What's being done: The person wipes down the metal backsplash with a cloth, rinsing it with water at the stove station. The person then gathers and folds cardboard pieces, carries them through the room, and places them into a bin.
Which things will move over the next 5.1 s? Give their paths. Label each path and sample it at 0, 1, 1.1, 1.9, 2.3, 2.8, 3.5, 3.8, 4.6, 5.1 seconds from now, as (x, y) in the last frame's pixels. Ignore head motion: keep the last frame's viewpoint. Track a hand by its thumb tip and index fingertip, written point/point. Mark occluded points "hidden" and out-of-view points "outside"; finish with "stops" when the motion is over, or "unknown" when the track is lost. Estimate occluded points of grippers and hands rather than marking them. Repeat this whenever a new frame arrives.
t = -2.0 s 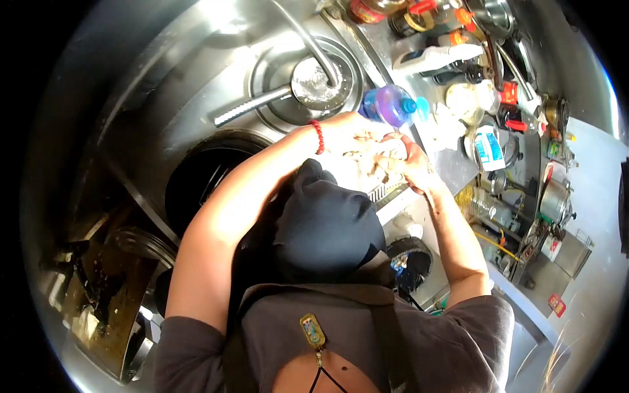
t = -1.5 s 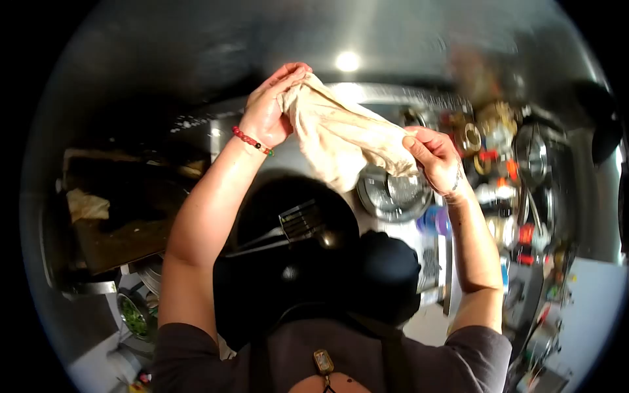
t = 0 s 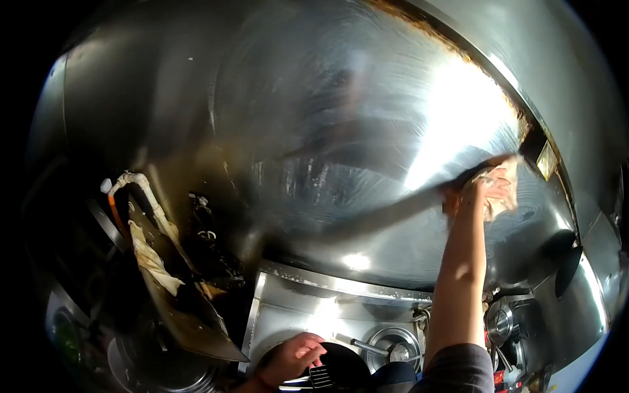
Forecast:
beige cleaning cloth: (497, 187) (337, 47) (311, 80) (340, 256) (408, 87) (497, 224) (464, 237) (552, 203) (449, 260) (461, 276)
left hand: (320, 351)/(323, 343) (305, 351)/(311, 342) (305, 349)/(309, 340) (313, 349)/(315, 341) (314, 336)/(314, 332) (339, 323)/(338, 319) (377, 295)/(374, 293) (342, 300)/(337, 294) (301, 321)/(294, 310) (283, 358)/(280, 346)
right hand: (478, 149)/(496, 147) (256, 68)/(262, 39) (233, 113)/(238, 86) (323, 262)/(321, 250) (436, 120)/(433, 96) (485, 206)/(498, 204) (455, 243)/(462, 228) (546, 195)/(541, 190) (430, 258)/(442, 256) (451, 252)/(459, 255)

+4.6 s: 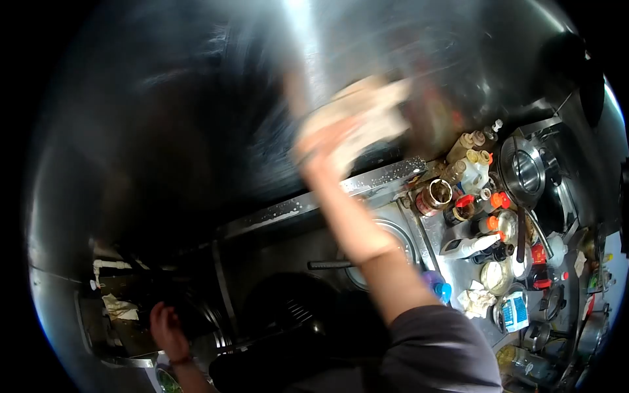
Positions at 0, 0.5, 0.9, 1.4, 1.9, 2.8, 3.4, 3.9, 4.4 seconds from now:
beige cleaning cloth: (361, 118) (392, 134) (151, 245) (266, 226) (423, 202) (411, 317) (415, 318) (402, 315) hidden
white paper towel: (477, 300) (477, 300) (477, 300) (477, 300) (477, 300) (477, 300) (477, 300) (468, 311) (360, 2)
steel water ladle: (339, 264) (339, 264) (339, 264) (339, 264) (373, 266) (396, 279) (392, 290) (378, 264) (378, 253)
left hand: (164, 313)/(160, 305) (159, 348)/(158, 338) (186, 331)/(188, 324) (200, 316)/(204, 309) (326, 281)/(327, 271) (335, 308)/(338, 302) (335, 323)/(336, 317) (349, 307)/(344, 302) (286, 332)/(280, 302)
right hand: (330, 129)/(347, 117) (355, 104)/(376, 100) (160, 251)/(162, 246) (271, 216)/(274, 215) (444, 202)/(439, 196) (407, 307)/(407, 303) (416, 323)/(415, 317) (478, 312)/(477, 304) (289, 29)/(297, 19)

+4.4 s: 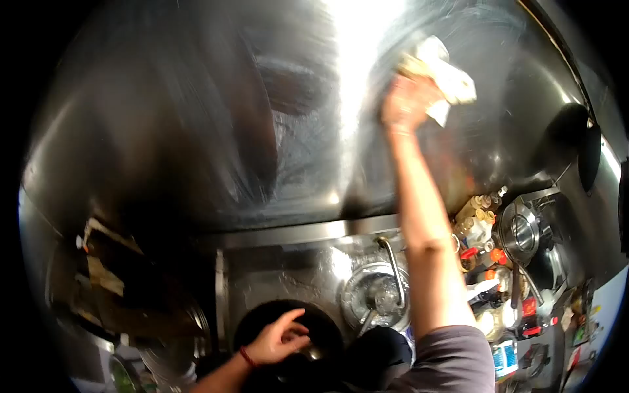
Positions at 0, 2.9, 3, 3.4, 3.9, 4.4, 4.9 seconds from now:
white paper towel: (439, 77) (366, 100) (393, 134) (255, 158) (191, 216) (398, 186) (141, 211)
left hand: (309, 340)/(305, 312) (228, 367)/(233, 355) (227, 368)/(232, 356) (233, 348)/(236, 339) (240, 354)/(250, 346) (232, 365)/(237, 351) (237, 363)/(238, 355)
right hand: (396, 80)/(397, 74) (335, 127)/(323, 106) (354, 124)/(362, 114) (229, 152)/(241, 151) (157, 195)/(163, 186) (365, 164)/(374, 170) (162, 216)/(150, 212)

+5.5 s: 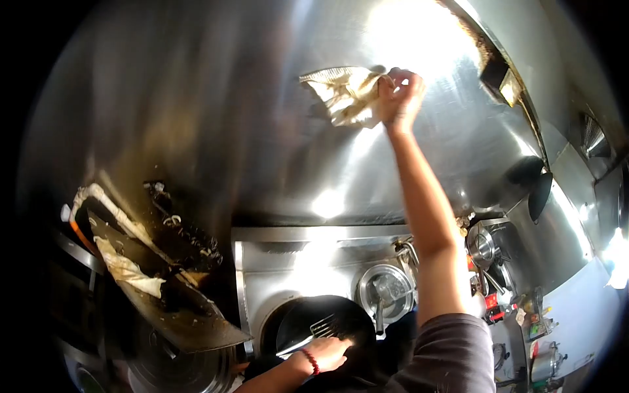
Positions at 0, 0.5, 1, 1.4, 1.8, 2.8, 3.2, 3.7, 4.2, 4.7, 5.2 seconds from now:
white paper towel: (346, 94) (377, 46) (484, 118) (495, 162) (469, 113) (467, 181) (470, 193) (446, 202) (323, 197) (473, 146) (475, 104)
left hand: (344, 357)/(344, 346) (332, 332)/(327, 324) (366, 292)/(362, 284) (334, 305)/(326, 298) (376, 262)/(374, 252) (327, 282)/(321, 272) (358, 279)/(351, 273) (351, 283)/(347, 276) (362, 290)/(362, 286) (362, 295)/(363, 290) (359, 311)/(359, 305)
right hand: (392, 81)/(392, 78) (387, 75)/(392, 52) (481, 117)/(498, 110) (492, 162)/(498, 161) (465, 127)/(472, 118) (447, 179)/(455, 177) (467, 191)/(462, 188) (438, 198)/(442, 205) (330, 190)/(325, 191) (466, 143)/(466, 139) (469, 111)/(468, 102)

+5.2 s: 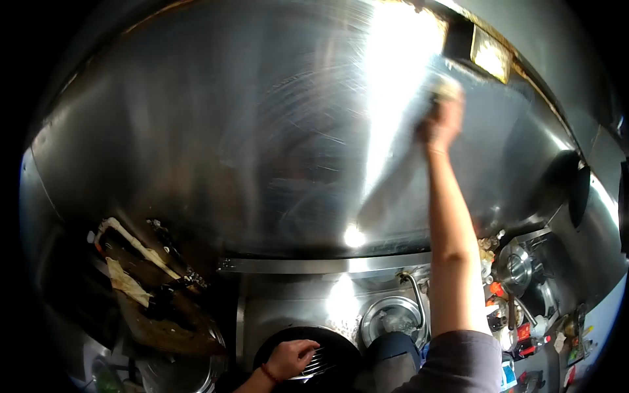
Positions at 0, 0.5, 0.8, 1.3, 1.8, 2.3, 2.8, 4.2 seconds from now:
white paper towel: (445, 90) (153, 154) (432, 82) (139, 183) (288, 210) (435, 232) (446, 280) (395, 266)
left hand: (314, 351)/(317, 345) (286, 347)/(289, 342) (263, 357)/(267, 350) (259, 359)/(262, 355) (264, 368)/(268, 363) (268, 373)/(272, 368) (282, 365)/(285, 358) outside
right hand: (438, 103)/(437, 91) (169, 131)/(160, 124) (384, 67)/(394, 55) (162, 195)/(154, 186) (225, 135)/(221, 118) (437, 244)/(435, 239) (439, 294)/(443, 291) (387, 267)/(382, 256)

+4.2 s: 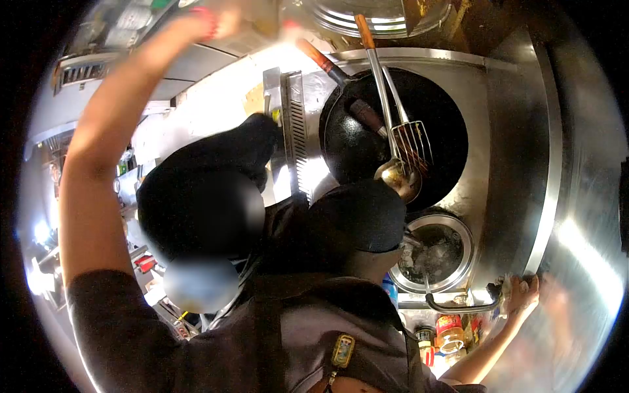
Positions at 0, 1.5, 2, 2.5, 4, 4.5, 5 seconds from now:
white paper towel: (513, 289) hidden hidden hidden (279, 315) (372, 323) (309, 315)
purple detergent bottle with blue cap: (390, 291) (390, 291) (390, 291) (390, 291) (390, 291) (381, 301) (350, 338)

